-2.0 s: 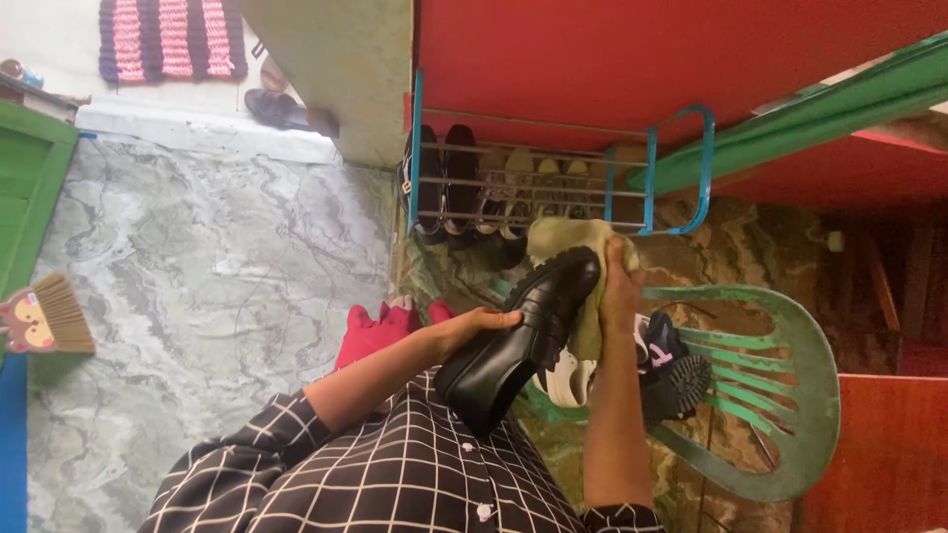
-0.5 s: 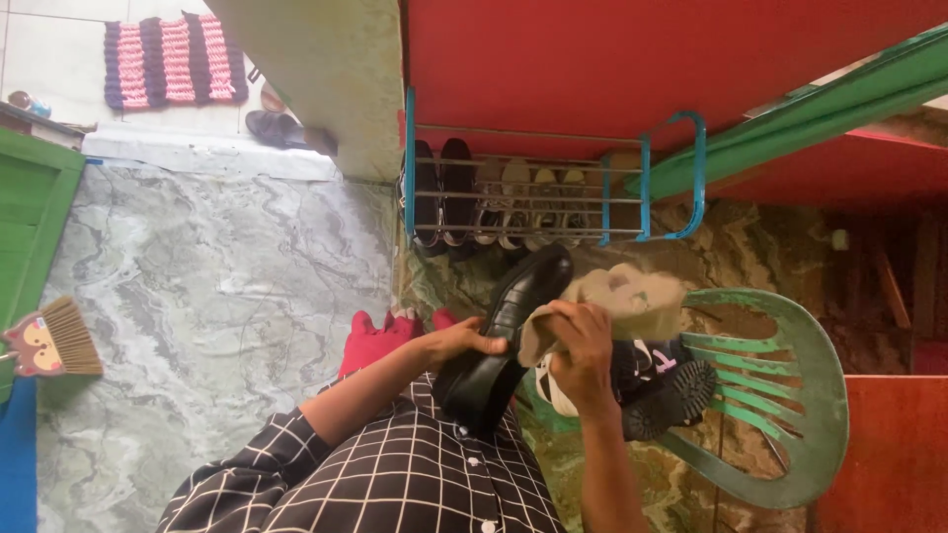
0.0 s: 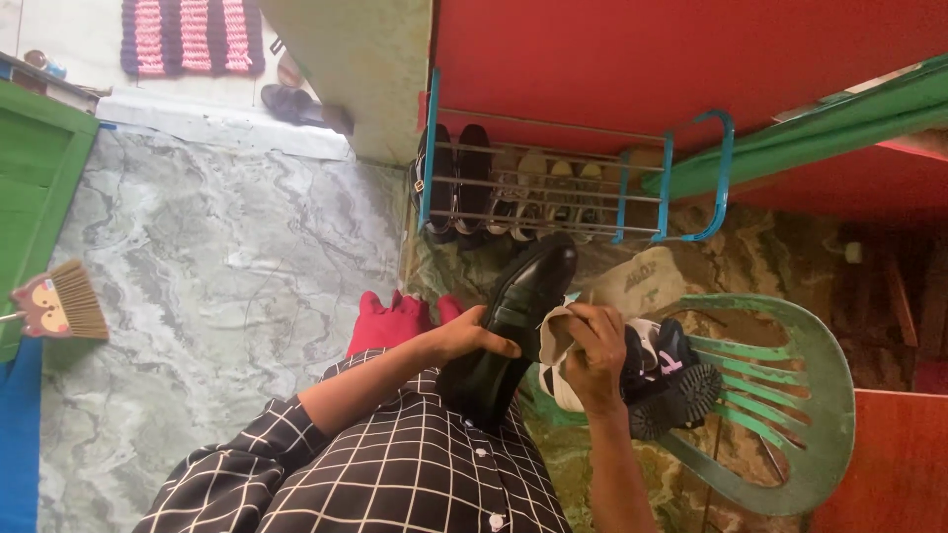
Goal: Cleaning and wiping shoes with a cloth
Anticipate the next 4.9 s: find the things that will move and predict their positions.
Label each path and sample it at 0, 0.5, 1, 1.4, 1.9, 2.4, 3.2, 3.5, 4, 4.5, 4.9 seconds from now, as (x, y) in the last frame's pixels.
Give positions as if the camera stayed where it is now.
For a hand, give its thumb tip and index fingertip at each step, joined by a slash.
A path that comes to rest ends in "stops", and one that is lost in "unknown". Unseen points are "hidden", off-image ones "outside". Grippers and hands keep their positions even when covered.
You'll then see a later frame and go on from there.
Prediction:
black leather loafer: (508, 329) (508, 331) (502, 342) (512, 323) (511, 323) (512, 325) (505, 355) (508, 328) (529, 330) (517, 301) (515, 309)
beige cloth: (610, 293) (576, 306) (601, 282) (585, 304) (624, 292) (578, 251) (616, 260) (621, 286) (627, 260) (631, 291) (602, 302)
left hand: (514, 352)/(522, 339) (522, 349)/(522, 329) (522, 324)/(508, 323) (517, 329)/(512, 323) (528, 332)/(522, 330) (524, 338)/(518, 324) (523, 342)/(524, 319) (520, 336)/(523, 330) (521, 334)/(533, 330) (487, 254)/(546, 308) (504, 252)/(553, 296)
right hand: (571, 329)/(561, 314) (552, 322)/(554, 309) (543, 321)/(530, 305) (564, 326)/(555, 299) (568, 298)/(563, 282) (576, 270)/(572, 255) (552, 288)/(546, 287) (569, 299)/(562, 290) (607, 269)/(610, 273) (626, 284)/(636, 274) (555, 319)/(553, 304)

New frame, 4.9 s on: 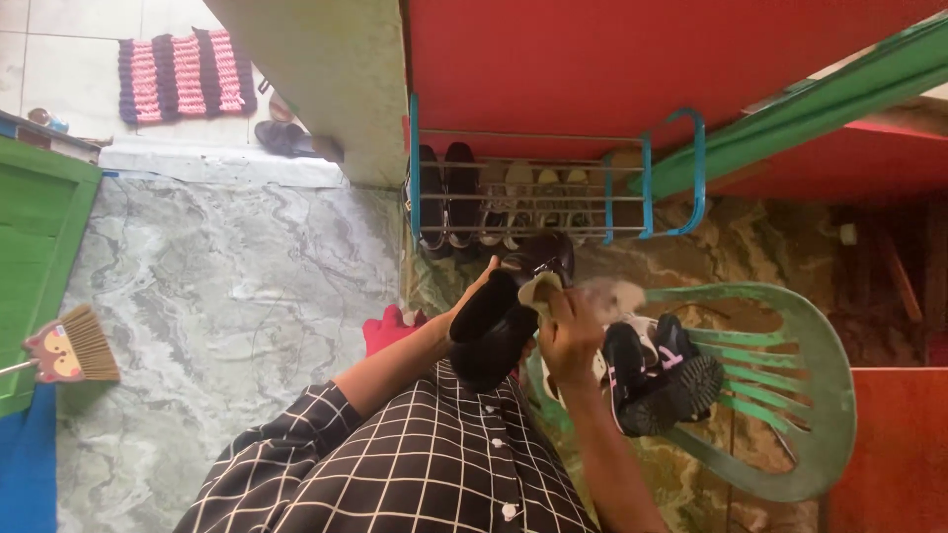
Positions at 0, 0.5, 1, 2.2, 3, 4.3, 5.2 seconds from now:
black leather loafer: (505, 308) (539, 292) (549, 293) (563, 295) (568, 293) (580, 253) (574, 254)
beige cloth: (587, 296) (600, 344) (587, 315) (618, 313) (627, 301) (615, 389) (549, 330)
left hand: (492, 255)/(540, 294) (528, 237)/(565, 267) (537, 240)/(573, 275) (560, 245)/(591, 279) (566, 244)/(593, 281) (556, 257)/(547, 247) (548, 257)/(544, 246)
right hand: (544, 315)/(540, 300) (538, 343)/(539, 338) (574, 318)/(587, 299) (600, 307)/(603, 310) (610, 300)/(612, 304) (555, 361)/(550, 348) (553, 345)/(558, 317)

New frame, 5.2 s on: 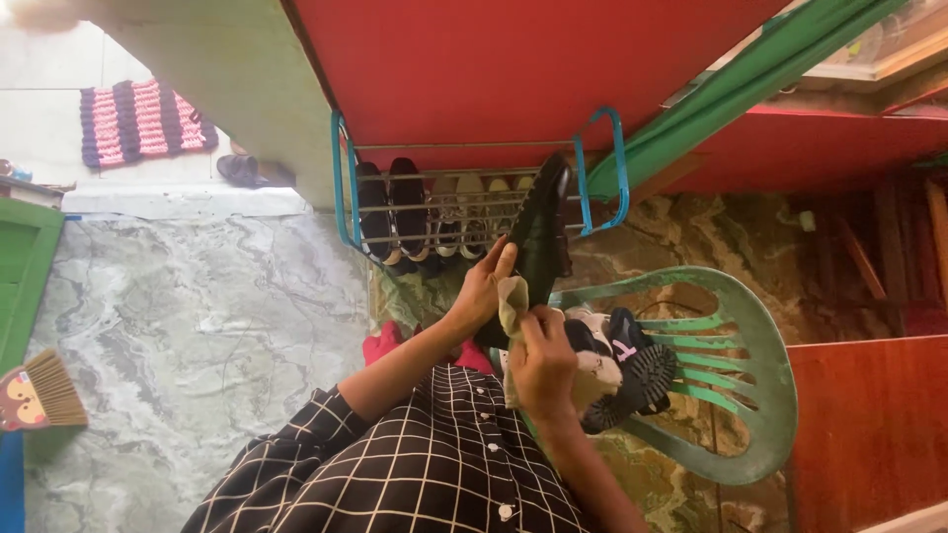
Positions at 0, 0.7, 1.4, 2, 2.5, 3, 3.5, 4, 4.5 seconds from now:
black leather loafer: (538, 243) (554, 239) (535, 282) (537, 291) (534, 277) (532, 271) (530, 275) stops
beige cloth: (515, 318) (534, 298) (593, 292) (604, 291) (593, 350) (616, 342) (614, 340) (600, 376) (595, 384)
left hand: (511, 249)/(509, 239) (521, 263)/(511, 244) (512, 267)/(521, 282) (512, 272)/(536, 293) (501, 268)/(519, 280) (501, 260)/(523, 267) (492, 271)/(516, 274) (495, 278)/(508, 277) (488, 282)/(503, 277)
right hand: (522, 332)/(522, 304) (544, 283)/(554, 270) (599, 289)/(597, 281) (595, 306)/(604, 293) (611, 336)/(617, 326) (634, 338)/(632, 327) (621, 337)/(620, 323) (612, 341)/(612, 320) (610, 344)/(614, 323)

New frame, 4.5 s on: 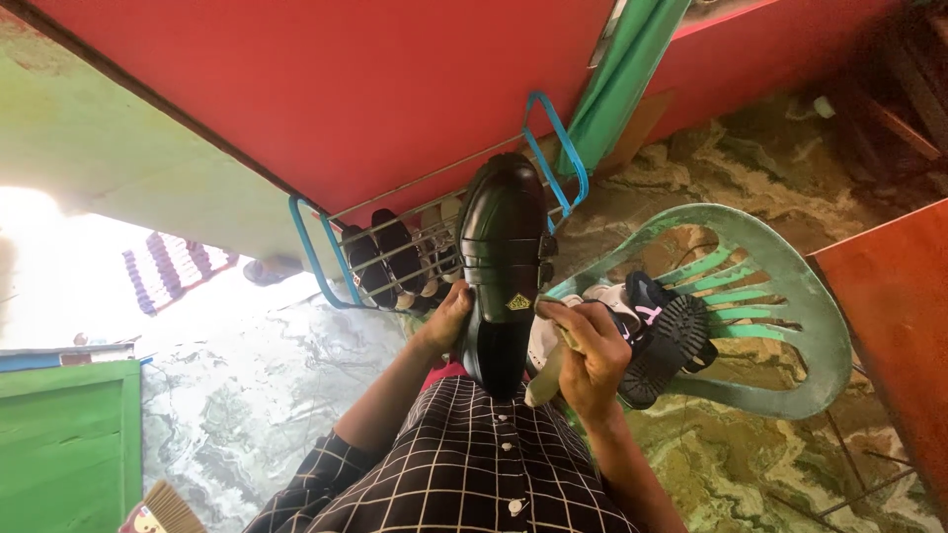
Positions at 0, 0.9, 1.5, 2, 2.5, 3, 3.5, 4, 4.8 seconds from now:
black leather loafer: (502, 277) (503, 274) (519, 288) (523, 313) (518, 325) (522, 321) (529, 314) (506, 317) (442, 326)
beige cloth: (547, 370) (536, 374) (542, 362) (581, 374) (561, 375) (538, 338) (519, 326) (545, 306) (465, 325)
left hand: (462, 296)/(485, 284) (486, 316)/(501, 290) (500, 319)/(508, 299) (508, 331)/(521, 320) (511, 316)/(519, 311) (519, 343)/(525, 319) (525, 337)/(488, 287) (499, 332)/(464, 289) (432, 347)/(453, 326)
right hand: (555, 324)/(545, 305) (547, 342)/(538, 321) (553, 328)/(542, 309) (579, 323)/(572, 310) (547, 320)/(538, 307) (524, 323)/(516, 311) (508, 324)/(507, 315) (540, 269)/(536, 261) (451, 301)/(445, 290)

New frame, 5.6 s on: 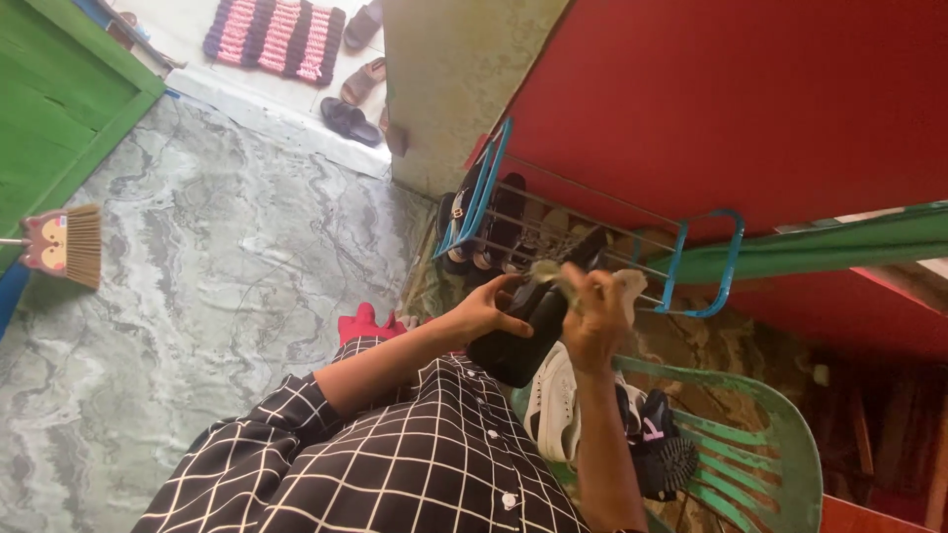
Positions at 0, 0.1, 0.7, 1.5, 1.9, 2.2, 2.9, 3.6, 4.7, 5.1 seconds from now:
black leather loafer: (536, 308) (536, 309) (533, 297) (547, 295) (551, 294) (555, 290) (549, 265) (556, 274) (546, 313) (525, 311)
beige cloth: (613, 290) (607, 299) (543, 349) (570, 348) (573, 347) (535, 308) (582, 331) (552, 269) (538, 338) (509, 345)
left hand: (524, 334)/(525, 278) (519, 337)/(522, 267) (509, 312)/(503, 254) (519, 311)/(513, 249) (520, 315)/(517, 250) (524, 313)/(519, 245) (525, 297)/(518, 241) (524, 290)/(518, 246) (501, 307)/(529, 278) (478, 368)/(485, 342)
right hand: (571, 293)/(562, 277) (584, 311)/(571, 282) (502, 366)/(514, 321) (523, 338)/(524, 324) (521, 338)/(520, 322) (539, 322)/(541, 314) (531, 326)/(535, 317) (554, 286)/(560, 276) (541, 338)/(538, 318) (504, 348)/(501, 328)

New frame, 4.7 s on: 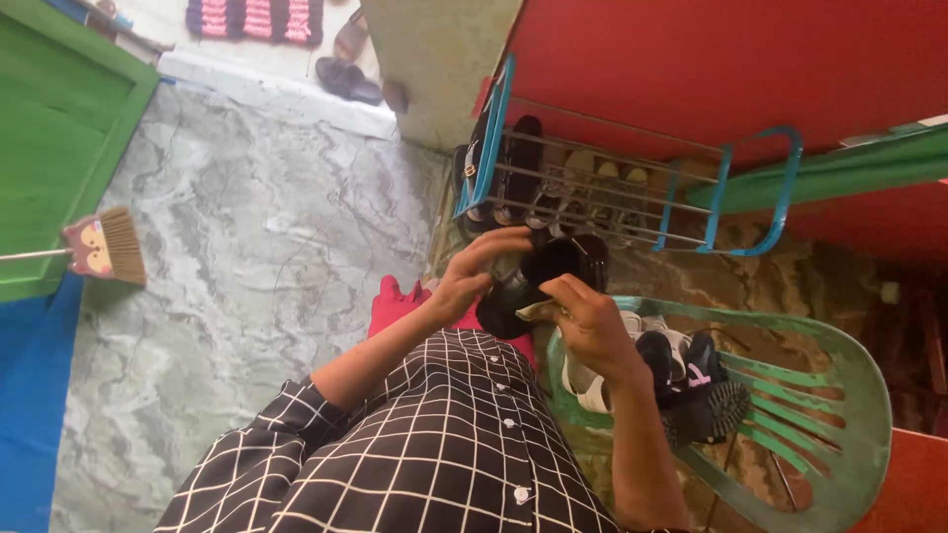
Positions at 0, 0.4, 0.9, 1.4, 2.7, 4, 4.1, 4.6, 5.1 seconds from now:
black leather loafer: (545, 284) (525, 282) (522, 265) (517, 263) (522, 255) (543, 236) stops
beige cloth: (539, 311) (510, 321) (508, 286) (578, 297) (548, 262) (548, 301) (545, 290) (521, 276) (550, 305)
left hand: (497, 283)/(524, 248) (482, 345)/(487, 318) (486, 354)/(493, 329) (484, 346)/(491, 322) (486, 346)/(498, 323) (498, 325)/(515, 312) (498, 319)/(524, 293) stops
right hand: (543, 311)/(537, 291) (506, 323)/(500, 304) (518, 296)/(519, 285) (499, 312)/(494, 288) (540, 268)/(542, 253) (560, 264)/(554, 263) (565, 250)/(561, 245) (532, 256)/(530, 251) (554, 246)/(555, 250)

